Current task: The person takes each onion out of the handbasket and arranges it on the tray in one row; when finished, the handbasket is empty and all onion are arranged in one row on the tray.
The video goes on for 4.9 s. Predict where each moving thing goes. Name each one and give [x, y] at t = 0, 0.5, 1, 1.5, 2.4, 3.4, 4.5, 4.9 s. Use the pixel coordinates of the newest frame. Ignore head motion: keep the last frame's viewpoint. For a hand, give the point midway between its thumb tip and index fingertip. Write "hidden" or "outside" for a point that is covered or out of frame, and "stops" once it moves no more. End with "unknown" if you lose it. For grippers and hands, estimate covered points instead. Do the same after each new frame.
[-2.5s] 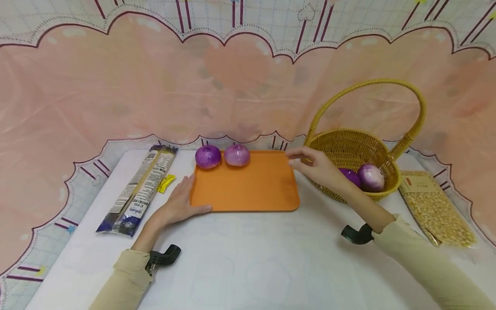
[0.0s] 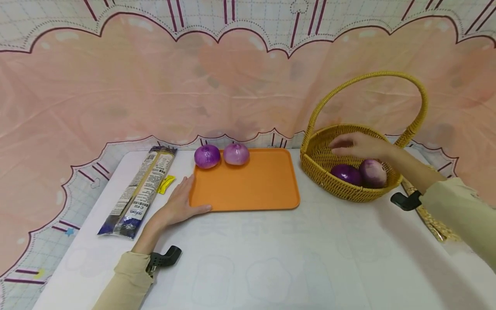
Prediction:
dark purple onion: [346, 176] [346, 176] [346, 176] [346, 176] [337, 171] [336, 170] [336, 160] [336, 149]
right hand: [325, 149] [326, 147] [328, 148] [328, 155] [324, 163] [322, 162] [324, 151] [326, 139]

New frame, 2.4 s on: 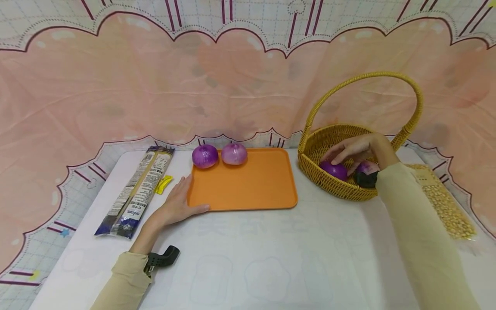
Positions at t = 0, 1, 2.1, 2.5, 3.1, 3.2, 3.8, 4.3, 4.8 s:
dark purple onion: [334, 171] [333, 169] [333, 159] [333, 149] [337, 133] [337, 132] [340, 125] [337, 130] [338, 137]
right hand: [321, 162] [319, 161] [321, 150] [323, 139] [330, 121] [331, 120] [337, 113] [334, 117] [335, 124]

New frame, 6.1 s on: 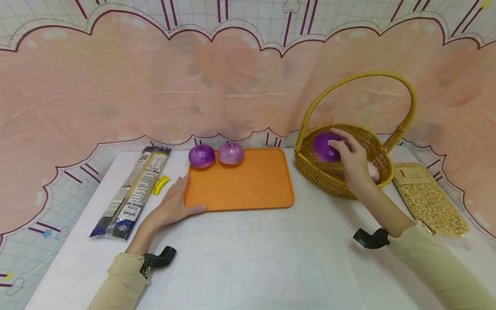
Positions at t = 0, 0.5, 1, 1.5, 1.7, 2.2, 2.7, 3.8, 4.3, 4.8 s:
dark purple onion: [328, 147] [313, 153] [295, 163] [276, 166] [272, 163] [266, 162] [261, 150] [257, 151] stops
right hand: [324, 133] [310, 140] [290, 151] [272, 155] [267, 152] [259, 151] [253, 140] [248, 140] stops

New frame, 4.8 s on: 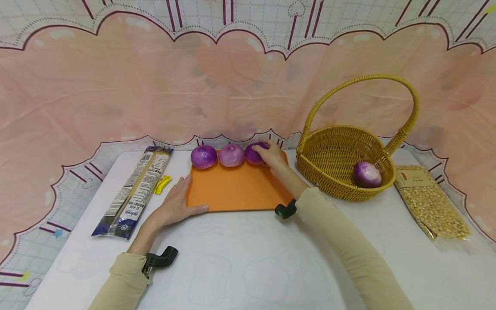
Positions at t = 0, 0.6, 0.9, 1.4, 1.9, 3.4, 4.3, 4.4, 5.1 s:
right hand: [250, 143] [249, 143] [250, 144] [252, 144] [251, 146] [253, 147] [268, 153] [268, 154] [264, 165]

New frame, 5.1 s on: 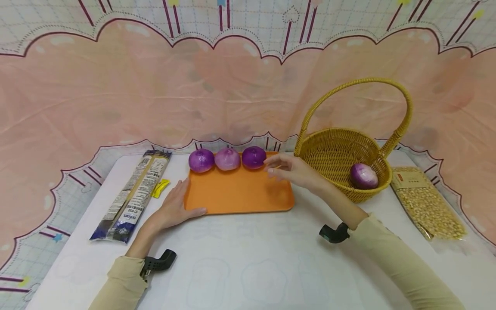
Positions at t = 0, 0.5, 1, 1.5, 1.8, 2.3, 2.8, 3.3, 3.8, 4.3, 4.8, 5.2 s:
right hand: [262, 167] [264, 163] [283, 151] [299, 145] [306, 140] [318, 139] [331, 140] [336, 149] [340, 156] [341, 158] [342, 162] [342, 163]

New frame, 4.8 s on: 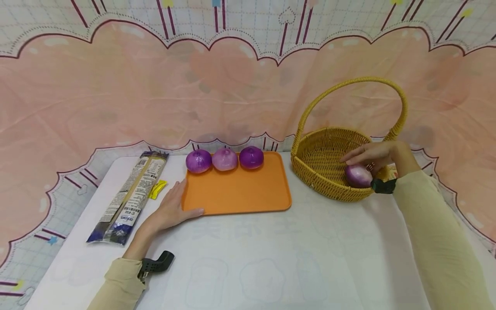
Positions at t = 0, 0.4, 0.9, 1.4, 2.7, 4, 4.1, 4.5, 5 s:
purple and white onion: [358, 176] [357, 176] [355, 176] [354, 175] [353, 174] [334, 158] [331, 157] [327, 157] [325, 159]
right hand: [339, 163] [339, 163] [338, 164] [339, 165] [338, 164] [322, 148] [319, 147] [314, 146] [312, 147]

